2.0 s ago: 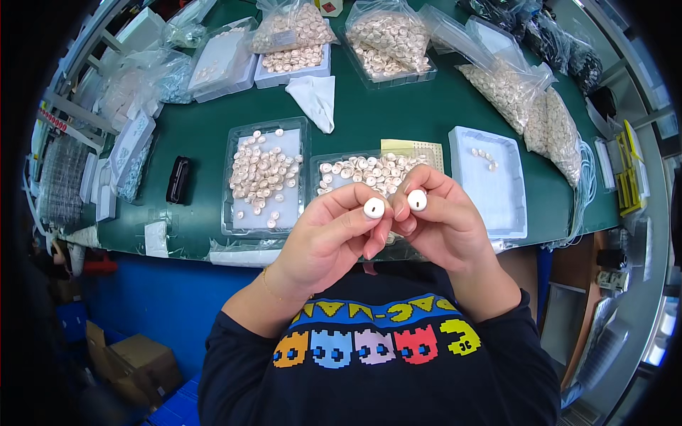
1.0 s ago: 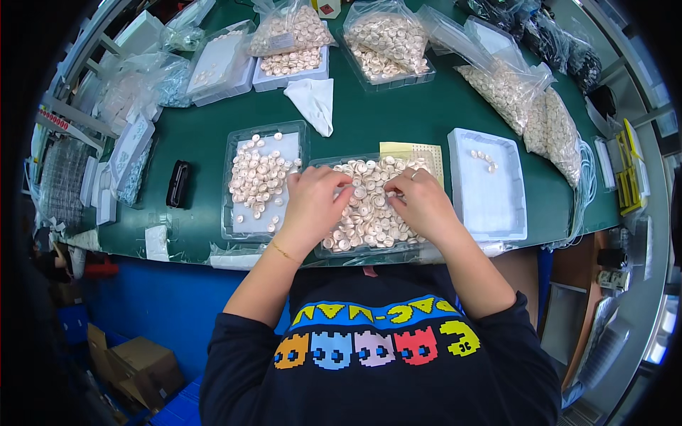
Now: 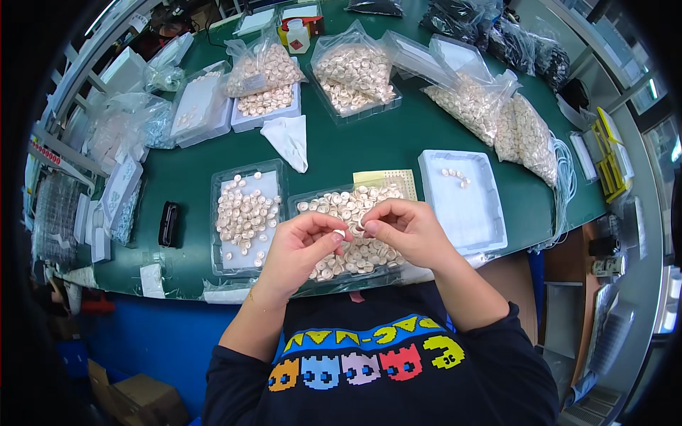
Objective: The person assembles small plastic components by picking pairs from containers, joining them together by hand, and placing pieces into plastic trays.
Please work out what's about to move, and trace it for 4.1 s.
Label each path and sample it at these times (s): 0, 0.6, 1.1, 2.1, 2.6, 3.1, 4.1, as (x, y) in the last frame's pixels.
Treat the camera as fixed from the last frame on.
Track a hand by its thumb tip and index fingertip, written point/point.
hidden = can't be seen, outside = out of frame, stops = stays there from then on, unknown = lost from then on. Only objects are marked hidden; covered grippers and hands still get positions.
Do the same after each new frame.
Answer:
small white round plastic cap: (339, 234) (349, 225) (353, 224) (355, 227) (345, 228) (338, 230) (337, 234)
small white round plastic cap: (361, 226) (368, 223) (367, 223) (368, 229) hidden hidden (381, 239)
left hand: (338, 235)/(344, 226) (346, 232)/(346, 216) (351, 231)/(350, 215) (353, 232)/(355, 218) (341, 233)/(341, 217) (338, 236)/(338, 220) (337, 242)/(334, 223)
right hand: (369, 231)/(367, 223) (373, 227)/(364, 215) (373, 228)/(365, 214) (373, 234)/(367, 223) (471, 421)/outside outside (385, 247)/(374, 232)

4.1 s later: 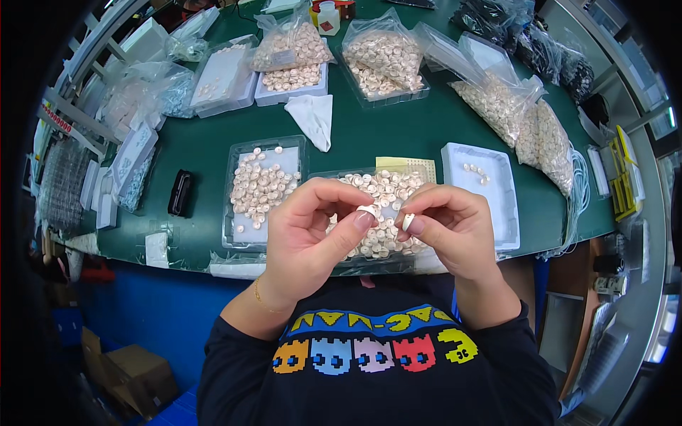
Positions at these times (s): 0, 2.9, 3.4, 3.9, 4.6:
left hand: (365, 220)/(364, 200) (280, 204)/(289, 190) outside/(409, 421) outside outside
right hand: (411, 230)/(402, 214) (386, 223)/(370, 213) (386, 223)/(377, 216) (390, 226)/(383, 219) (392, 228)/(385, 221)

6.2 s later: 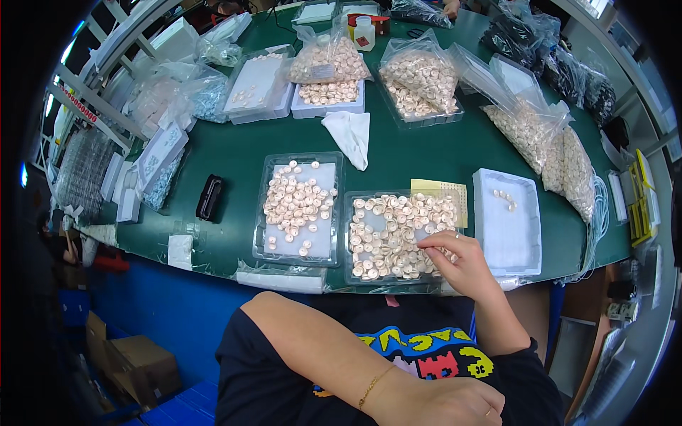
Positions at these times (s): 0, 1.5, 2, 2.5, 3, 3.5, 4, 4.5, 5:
small white round plastic cap: hidden hidden (402, 189) (402, 189) (405, 180) (409, 171) (414, 253) (426, 262) (426, 263)
small white round plastic cap: hidden hidden hidden hidden hidden (448, 227) (441, 253) (443, 260) (444, 262)
left hand: outside (397, 238)/(396, 219) (393, 232)/(395, 222) (392, 217)/(393, 210) (391, 148)/(388, 144) (411, 170)/(412, 168) (414, 259)/(416, 242) (423, 267)/(423, 256) (428, 264)/(425, 253)
right hand: (430, 252)/(425, 244) (432, 224)/(434, 201) (414, 230)/(412, 219) (427, 232)/(420, 223) (430, 234)/(423, 225) (449, 227)/(442, 218) (444, 256)/(434, 243) (441, 266)/(443, 250) (446, 264)/(448, 250)

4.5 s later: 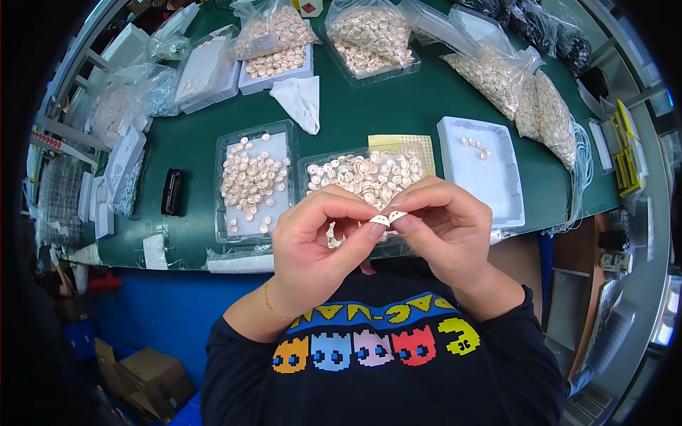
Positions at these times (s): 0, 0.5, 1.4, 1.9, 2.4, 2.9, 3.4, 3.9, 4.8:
small white round plastic cap: (379, 220) (378, 221) (365, 227) (364, 213) hidden hidden hidden hidden hidden
small white round plastic cap: (396, 216) (398, 218) (405, 221) (373, 208) hidden hidden hidden hidden hidden
small white round plastic cap: hidden hidden hidden hidden hidden (343, 179) (374, 215) (377, 217) (366, 225)
small white round plastic cap: hidden hidden hidden hidden hidden (393, 183) (396, 212) (391, 216) (403, 217)
left hand: (375, 226)/(371, 214) (377, 222)/(372, 210) (365, 227)/(371, 223) (365, 217)/(376, 200) (313, 177)/(312, 174) (339, 187)/(341, 182) (371, 222)/(371, 205) (371, 226)/(363, 216) (371, 220)/(372, 207)
right hand: (396, 223)/(394, 205) (402, 221)/(400, 203) (408, 218)/(394, 201) (384, 202)/(374, 193) (392, 190)/(389, 186) (395, 187)/(390, 177) (399, 216)/(396, 202) (395, 217)/(394, 203) (404, 214)/(399, 198)

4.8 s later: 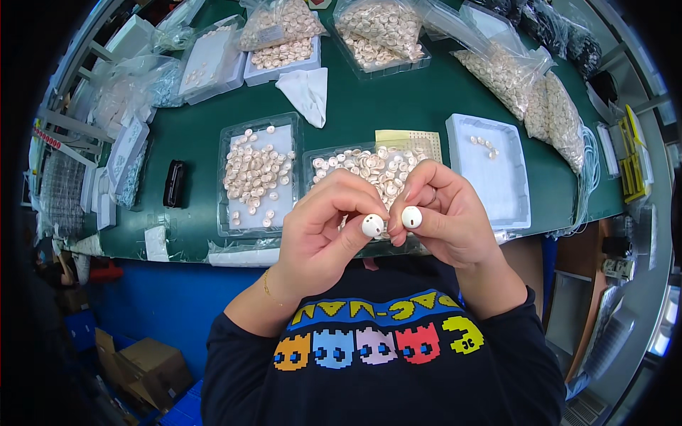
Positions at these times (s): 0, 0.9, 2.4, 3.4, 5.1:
small white round plastic cap: (373, 225) (369, 218) (370, 232) (357, 221) (376, 212)
small white round plastic cap: (411, 217) (415, 221) (422, 213) (417, 210) (396, 203)
left hand: (378, 220)/(379, 206) (368, 219)/(382, 218) (371, 234)/(383, 238) (354, 221)/(368, 235) (374, 216)/(388, 216)
right hand: (412, 214)/(408, 197) (414, 217)/(408, 207) (421, 212)/(400, 208) (417, 209)/(391, 204) (398, 203)/(385, 192)

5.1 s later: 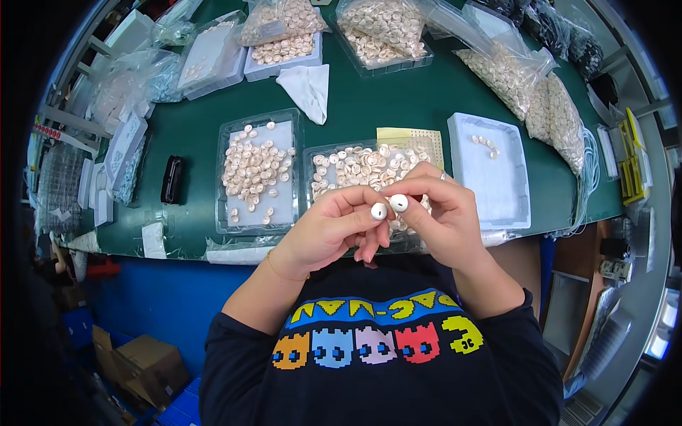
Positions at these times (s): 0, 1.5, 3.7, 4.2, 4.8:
small white round plastic cap: hidden (360, 191) (367, 203) (366, 197) hidden
small white round plastic cap: hidden (387, 190) (410, 208) (416, 192) hidden
left hand: (376, 214)/(390, 215) (359, 196)/(365, 185) (364, 202)/(384, 217) (363, 199)/(380, 204) (276, 161)/(283, 150)
right hand: (401, 202)/(388, 190) (394, 193)/(382, 184) (413, 208)/(403, 193) (418, 191)/(409, 179) (416, 173)/(405, 167)

